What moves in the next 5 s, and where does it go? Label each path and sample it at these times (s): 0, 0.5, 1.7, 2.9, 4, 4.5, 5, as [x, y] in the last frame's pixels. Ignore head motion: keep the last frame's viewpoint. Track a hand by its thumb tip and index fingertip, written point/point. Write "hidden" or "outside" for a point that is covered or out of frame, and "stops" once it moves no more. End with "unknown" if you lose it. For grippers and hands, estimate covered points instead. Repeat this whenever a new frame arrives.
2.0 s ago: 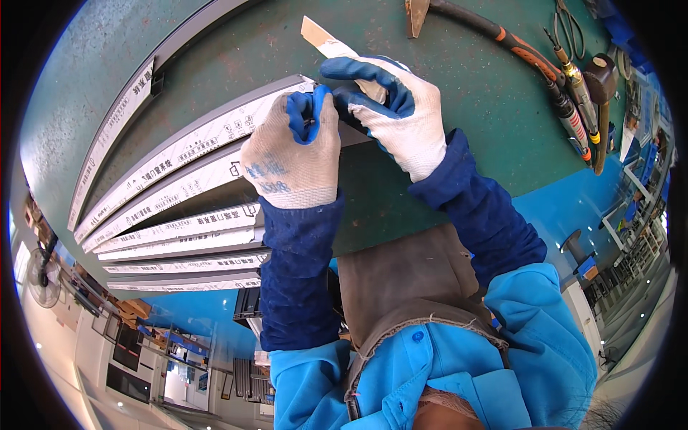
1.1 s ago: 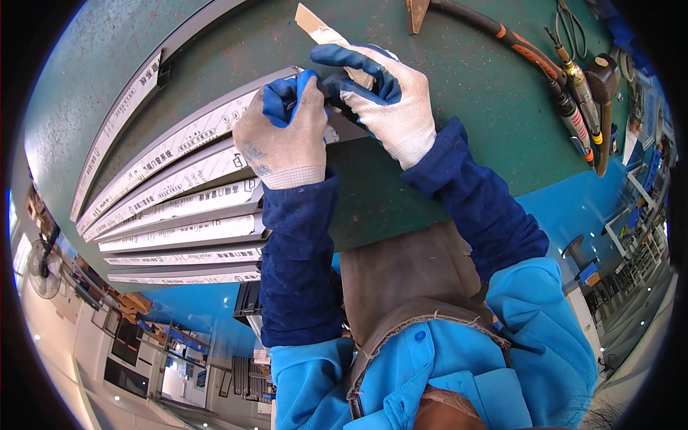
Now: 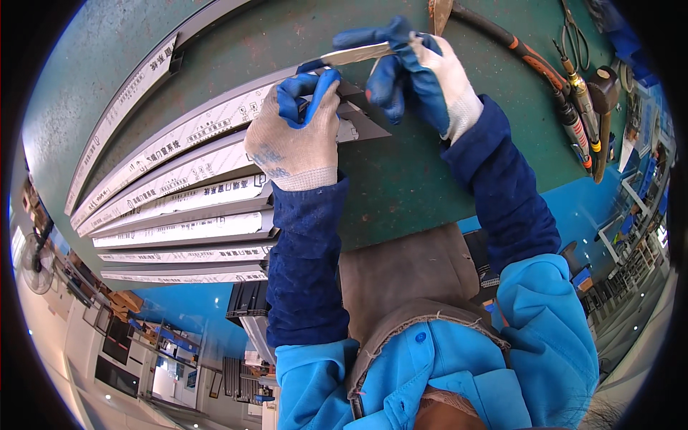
blade with tape-wrapped handle: [346, 55] [317, 54] [340, 59] outside hidden [388, 17] [379, 54]
long gray aluminum profile with white film: [188, 29] [188, 29] [188, 29] [188, 29] [99, 96] [158, 11] [158, 11]
medium gray aluminum profile with white film: [112, 116] [112, 116] [112, 116] [112, 116] [148, 115] stops
long gray aluminum profile with white film: [167, 146] [170, 146] [170, 145] [214, 128] stops
left hand: [333, 87]/[314, 89] [330, 87]/[310, 91] [328, 82]/[309, 86] [146, 148]/[137, 124] [197, 102]/[180, 66] [187, 55]/[194, 30] [215, 60]/[217, 30]
right hand: [396, 29]/[373, 45] [342, 25]/[348, 32] [358, 43]/[362, 50] [315, 2]/outside outside [407, 32]/[396, 17] [403, 59]/[391, 54]

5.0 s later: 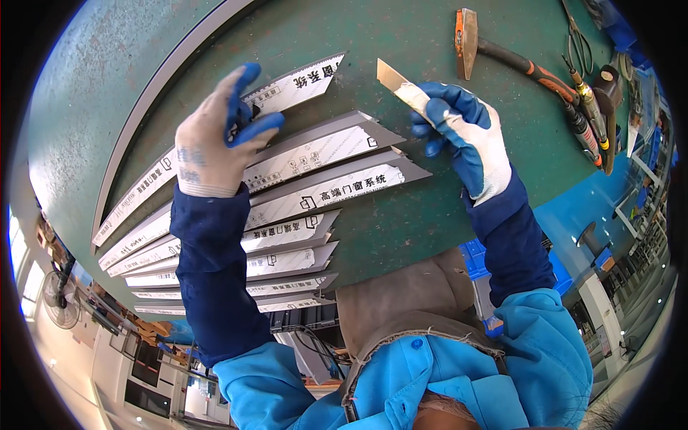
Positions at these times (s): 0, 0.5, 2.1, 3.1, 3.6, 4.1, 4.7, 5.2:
blade with tape-wrapped handle: [413, 96] [423, 81] hidden [403, 80] [397, 71] [443, 78] [435, 88] [397, 89]
medium gray aluminum profile with white film: [174, 161] [183, 131] [197, 117] [201, 115] [202, 116] [209, 119] [214, 116] [202, 125]
left hand: [251, 112]/[247, 80] [299, 47]/[289, 27] [324, 28]/[305, 4] [338, 41]/[306, 22] [336, 45]/[309, 25] [374, 52]/[346, 35] [369, 36]/[344, 42] [340, 22]/[332, 35]

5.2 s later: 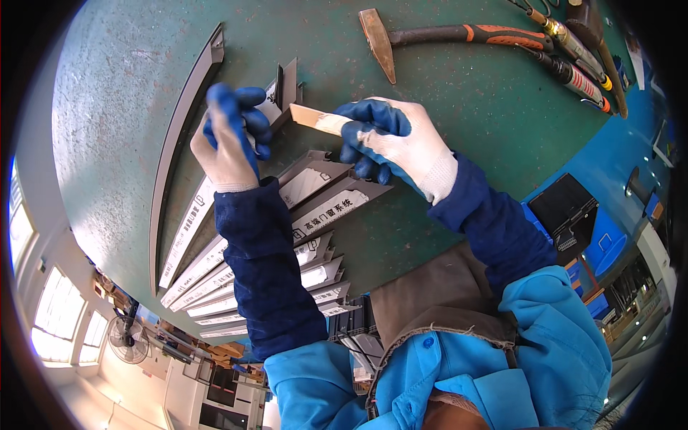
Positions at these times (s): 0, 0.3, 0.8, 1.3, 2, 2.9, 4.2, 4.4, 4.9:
blade with tape-wrapped handle: [329, 124] [317, 122] [297, 122] [295, 115] [326, 48] [615, 249] hidden hidden hidden
medium gray aluminum profile with white film: [206, 191] [208, 190] [210, 188] [211, 186] [190, 247] stops
left hand: [251, 96]/[258, 102] [265, 101]/[260, 104] [280, 103]/[268, 102] [284, 103]/[267, 103] [246, 114]/[244, 107] [597, 294]/[610, 244] [628, 151]/[626, 129] [634, 158]/[632, 136] [648, 160]/[643, 140]
right hand: [353, 132]/[342, 123] [337, 126]/[330, 124] [314, 126]/[311, 128] [312, 119]/[311, 120] [360, 67]/[344, 47] [564, 276]/[598, 267] unknown

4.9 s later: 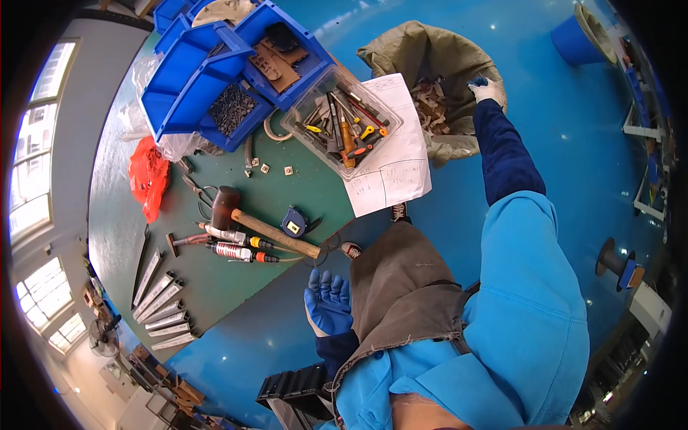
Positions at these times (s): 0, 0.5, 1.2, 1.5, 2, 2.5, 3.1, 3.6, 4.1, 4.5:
blade with tape-wrapped handle: hidden hidden [202, 302] [162, 242] [154, 205] [158, 199] [166, 216] [169, 228] [182, 271] [182, 255]
long gray aluminum profile with white film: [140, 266] [140, 266] [140, 266] [140, 266] [141, 261] [152, 251] [159, 244] [158, 247] [163, 270] [163, 271]
medium gray aluminum profile with white film: [145, 278] [145, 278] [145, 278] [145, 278] [145, 278] [145, 278] [145, 278] [153, 256] [161, 279] [159, 280]
left hand: [310, 289]/[318, 271] [301, 314]/[306, 295] [253, 370]/[253, 361] [219, 351]/[220, 342] [175, 309]/[170, 301] [156, 245]/[150, 239] [154, 239]/[149, 232] [166, 238]/[155, 227] [176, 268]/[165, 255] [180, 269]/[168, 258]
right hand: [476, 86]/[483, 84] [407, 130]/[403, 111] [218, 312]/[204, 306] [178, 255]/[163, 246] [167, 211]/[151, 205] [166, 212]/[159, 202] [170, 226]/[166, 215] [170, 235]/[171, 226] [184, 277]/[180, 268] [183, 264]/[184, 255]

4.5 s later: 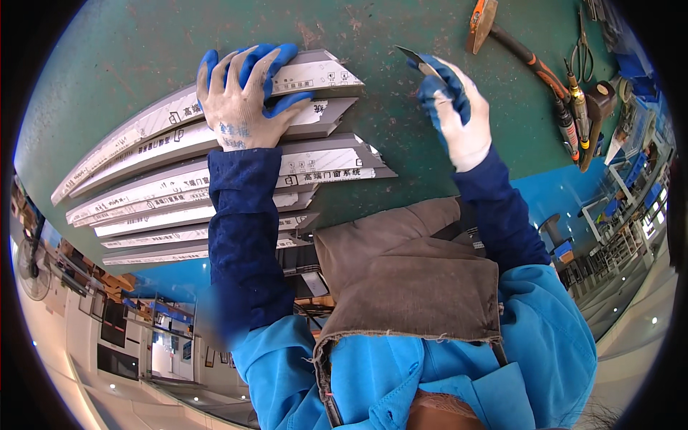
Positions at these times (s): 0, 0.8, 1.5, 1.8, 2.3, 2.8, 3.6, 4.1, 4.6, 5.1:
blade with tape-wrapped handle: [425, 68] [385, 109] [386, 108] [384, 107] [388, 105] [410, 88] [372, 60] [369, 59] [363, 61] [378, 57]
long gray aluminum profile with white film: [188, 107] [188, 108] [191, 106] [190, 106] [189, 106] [201, 100] [207, 97] [196, 104] [190, 107] [190, 107]
left hand: [312, 96]/[290, 53] [315, 93]/[292, 50] [313, 93]/[289, 49] [315, 93]/[290, 48] [315, 95]/[286, 47] [369, 98]/[329, 64] [364, 103]/[336, 93] [352, 84]/[323, 82] [348, 77]/[327, 90] [333, 83]/[318, 100]
right hand: [428, 98]/[426, 71] [395, 116]/[388, 110] [396, 115]/[388, 109] [393, 111]/[385, 104] [398, 111]/[391, 102] [417, 98]/[410, 91] [384, 86]/[389, 40] [377, 88]/[375, 40] [372, 87]/[368, 41] [388, 90]/[374, 53]

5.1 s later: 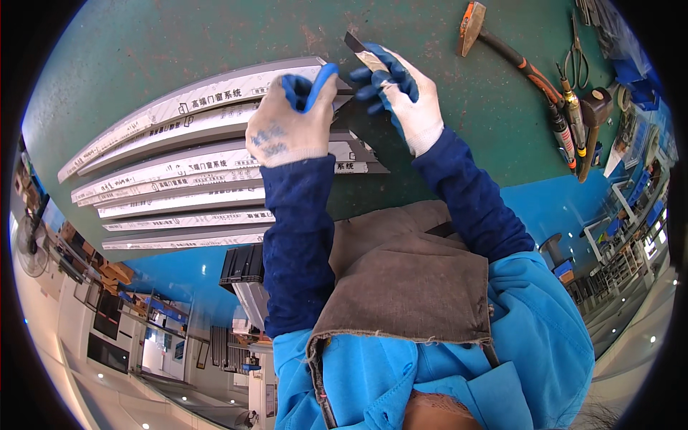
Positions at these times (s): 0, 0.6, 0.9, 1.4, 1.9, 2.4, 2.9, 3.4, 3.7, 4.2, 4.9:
blade with tape-wrapped handle: [371, 61] [337, 52] [336, 56] [343, 58] [344, 72] [393, 58] [206, 40] [170, 62] [229, 181] [219, 150] hidden
long gray aluminum profile with white film: [199, 99] [195, 102] [196, 101] [200, 101] [197, 102] [184, 97] [138, 114] [129, 125] [111, 151] [100, 157] [52, 147]
medium gray aluminum profile with white film: [202, 123] [202, 123] [202, 123] [202, 123] [202, 123] [202, 123] [139, 132] [134, 136] [117, 160] [109, 165] [57, 139]
long gray aluminum profile with white film: [202, 161] [202, 161] [202, 161] [202, 161] [202, 161] [202, 161] [202, 161] [202, 161] [202, 161] [140, 142] [71, 121]
long gray aluminum profile with white film: [204, 178] [204, 178] [204, 178] [204, 178] [204, 178] [204, 178] [204, 178] [204, 178] [204, 178] [144, 158] [73, 125]
short gray aluminum profile with white film: [199, 189] [199, 189] [199, 189] [199, 189] [199, 189] [199, 189] [199, 189] [199, 189] [199, 189] [148, 171] [74, 113]
short gray aluminum profile with white film: [199, 199] [199, 199] [199, 199] [199, 199] [199, 199] [199, 199] [199, 199] [199, 199] [199, 199] [152, 180] [79, 110]
short gray aluminum profile with white film: [199, 219] [199, 219] [199, 219] [199, 219] [199, 219] [199, 219] [199, 219] [159, 204] [163, 206] [155, 190] [89, 100]
short gray aluminum profile with white film: [199, 239] [199, 239] [199, 239] [199, 239] [199, 239] [199, 239] [192, 231] [163, 213] [158, 207] [171, 201] [109, 108]
left hand: [327, 83]/[313, 99] [333, 82]/[320, 89] [331, 82]/[319, 88] [326, 78]/[317, 87] [330, 83]/[321, 91] [195, 212]/[192, 211] [229, 217]/[237, 217] [233, 198]/[239, 198] [149, 194]/[144, 192] [113, 124]/[102, 125] [70, 137]/[72, 148]
right hand: [379, 92]/[368, 57] [364, 67]/[350, 43] [362, 65]/[348, 42] [360, 65]/[341, 46] [380, 85]/[357, 64] [417, 90]/[404, 50] [232, 75]/[212, 44] [191, 99]/[175, 61] [253, 197]/[223, 185] [240, 160]/[220, 162] unknown

